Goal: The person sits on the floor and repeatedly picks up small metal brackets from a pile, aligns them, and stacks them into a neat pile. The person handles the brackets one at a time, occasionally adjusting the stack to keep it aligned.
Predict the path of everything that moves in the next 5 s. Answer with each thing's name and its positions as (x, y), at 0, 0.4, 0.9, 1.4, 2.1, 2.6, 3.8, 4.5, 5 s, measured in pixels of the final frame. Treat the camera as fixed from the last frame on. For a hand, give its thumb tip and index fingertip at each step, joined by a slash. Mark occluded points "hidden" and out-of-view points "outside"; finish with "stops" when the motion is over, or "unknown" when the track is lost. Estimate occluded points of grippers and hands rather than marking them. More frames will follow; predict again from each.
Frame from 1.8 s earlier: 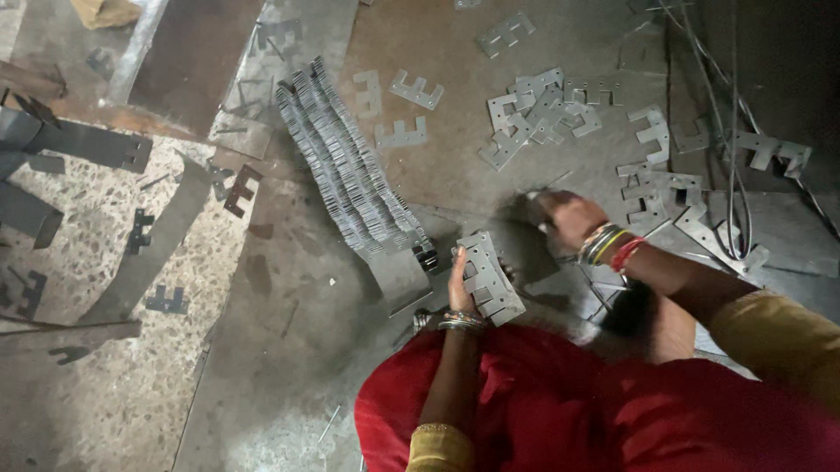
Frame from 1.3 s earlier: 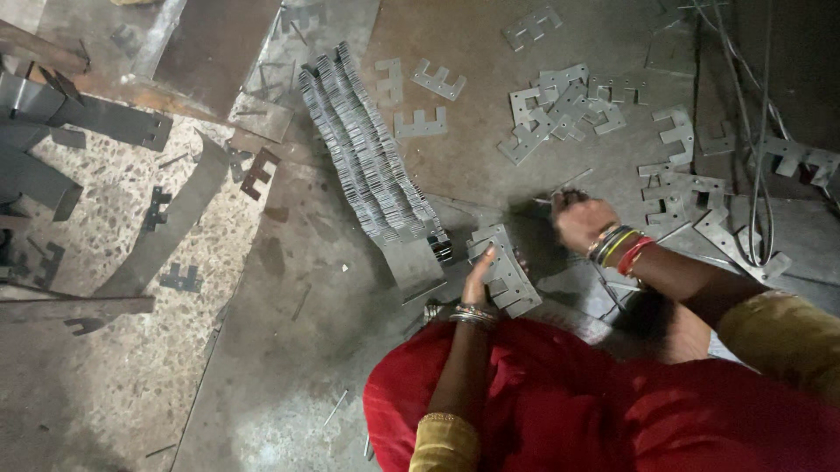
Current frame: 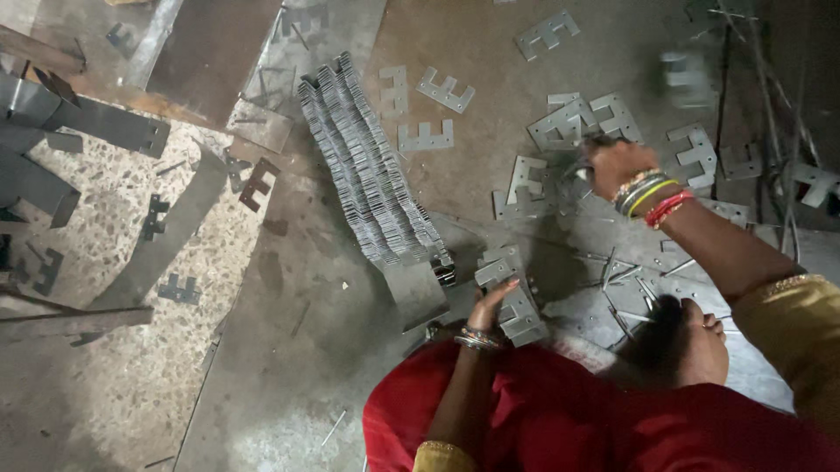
bunch of E-shaped metal plates: (512, 296) (506, 297) (509, 295) (506, 287) (507, 292) (508, 290) (505, 294) (511, 293) (477, 266)
E-shaped metal plate: (528, 180) (528, 180) (528, 180) (528, 180) (528, 180) (528, 180) (509, 277) hidden hidden
few overlapping E-shaped metal plates: (577, 177) (573, 185) (592, 180) (570, 191) (587, 201) (557, 256) hidden hidden hidden
left hand: (500, 283)/(516, 275) (491, 281)/(503, 271) (498, 281)/(512, 276) (494, 278)/(505, 272) (480, 273)/(496, 266) (486, 277)/(504, 273) (483, 275)/(496, 267) (499, 285)/(512, 282) (471, 303)/(451, 245)
right hand: (583, 178)/(583, 154) (585, 198)/(578, 164) (530, 221)/(518, 198) (580, 208)/(555, 184) (621, 196)/(570, 179) (576, 257)/(569, 232) (561, 257)/(546, 221) (543, 279)/(533, 257) (496, 291)/(499, 220)

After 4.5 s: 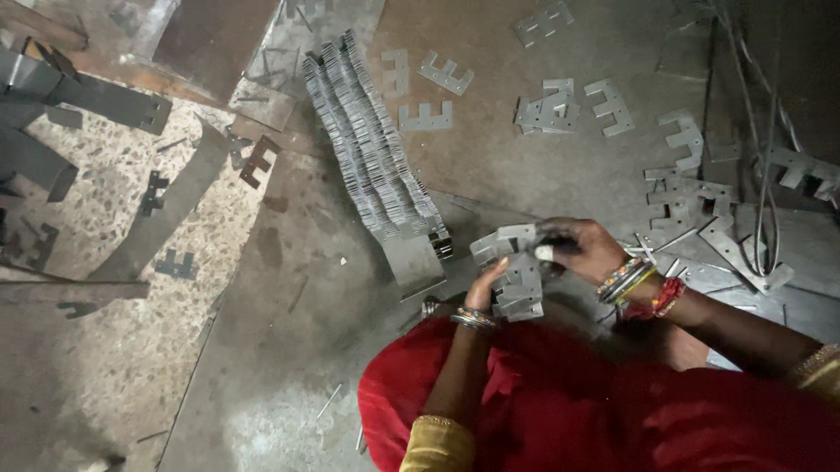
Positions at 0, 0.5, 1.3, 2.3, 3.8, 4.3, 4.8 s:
bunch of E-shaped metal plates: (512, 271) (482, 236) (435, 246) (421, 236) (412, 234) (411, 246) (422, 245)
left hand: (499, 266)/(512, 264) (476, 272)/(457, 214) (432, 284)/(412, 215) (425, 255)/(394, 222) (365, 218)/(363, 215) (373, 221)/(368, 206) (384, 226)/(370, 213)
right hand: (545, 254)/(535, 234) (500, 262)/(504, 191) (458, 259)/(452, 218) (450, 255)/(460, 184) (416, 234)/(437, 180) (408, 223)/(428, 173) (432, 270)/(434, 202)

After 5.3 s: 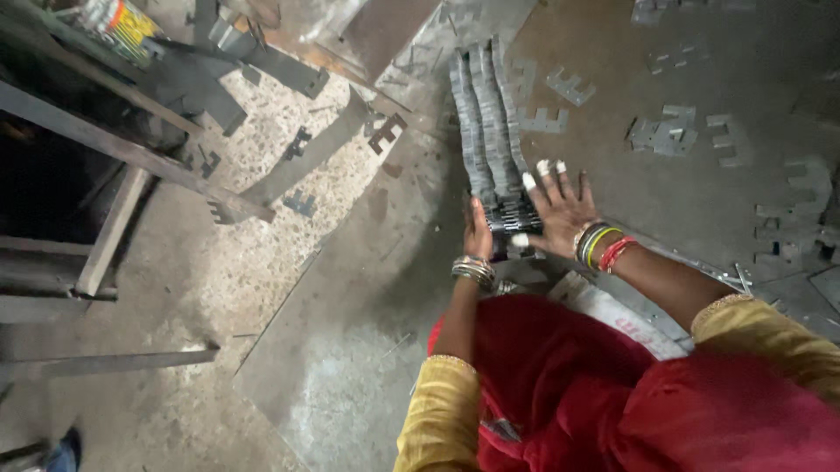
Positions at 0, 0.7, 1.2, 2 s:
left hand: (477, 207)/(474, 202) (460, 218)/(463, 213) (470, 214)/(466, 210) (475, 187)/(447, 172)
right hand: (514, 255)/(530, 188) (538, 225)/(576, 190) (507, 250)/(525, 205) (574, 188)/(573, 178)

